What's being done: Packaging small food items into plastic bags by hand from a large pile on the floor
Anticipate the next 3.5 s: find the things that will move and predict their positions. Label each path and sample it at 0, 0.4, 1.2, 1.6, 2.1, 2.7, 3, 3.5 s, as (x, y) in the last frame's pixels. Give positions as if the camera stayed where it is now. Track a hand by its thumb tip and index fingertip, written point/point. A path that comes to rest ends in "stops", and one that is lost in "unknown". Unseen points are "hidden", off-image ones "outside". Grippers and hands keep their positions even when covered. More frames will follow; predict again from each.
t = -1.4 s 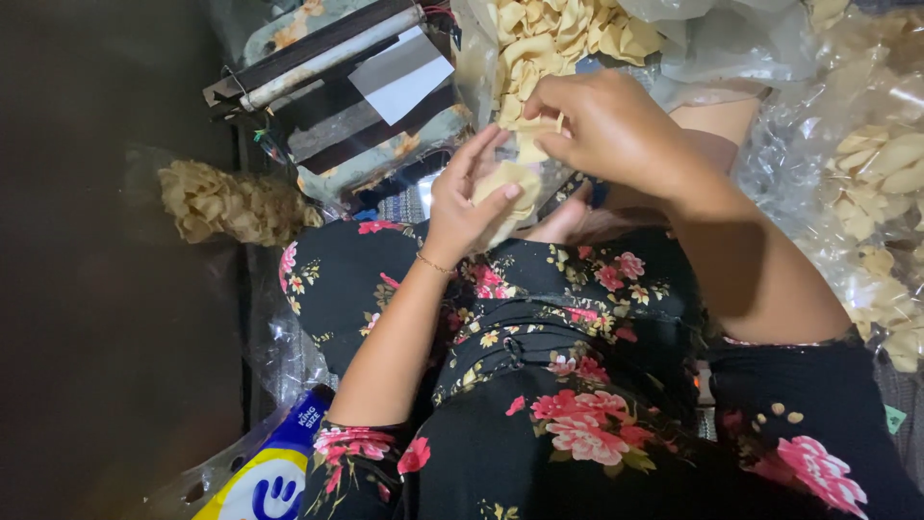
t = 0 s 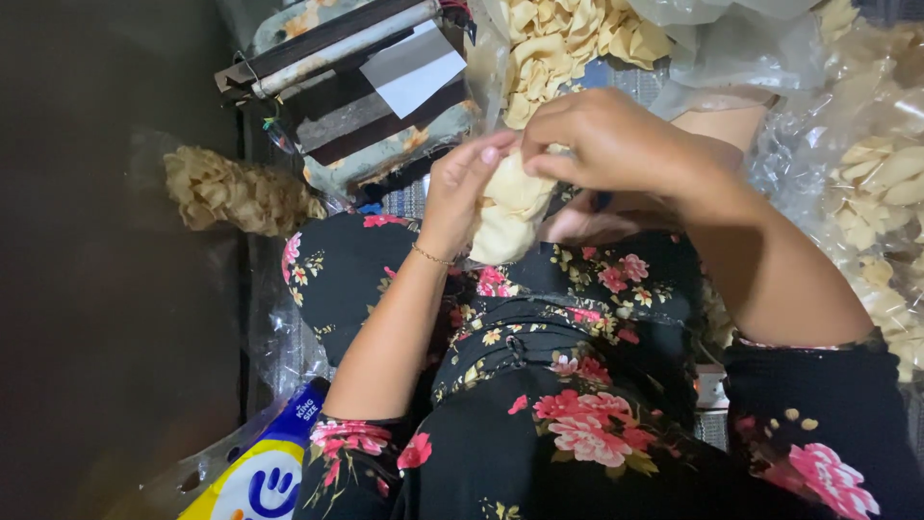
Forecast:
small clear plastic bag of chips: (510, 202) (501, 195) (493, 194) (482, 222) (458, 190) (395, 128) (391, 123) (403, 146)
left hand: (497, 156)/(512, 139) (469, 154)/(491, 134) (445, 174)/(447, 176) (425, 198)/(430, 182) (404, 194)/(410, 188) (327, 91)/(331, 88) (322, 86)/(329, 85) (342, 115)/(350, 116)
right hand: (531, 167)/(532, 168) (554, 106)/(545, 67) (554, 145)/(560, 154) (529, 212)/(536, 201) (509, 180)/(507, 177) (413, 46)/(413, 44) (411, 40)/(413, 39) (434, 68)/(436, 61)

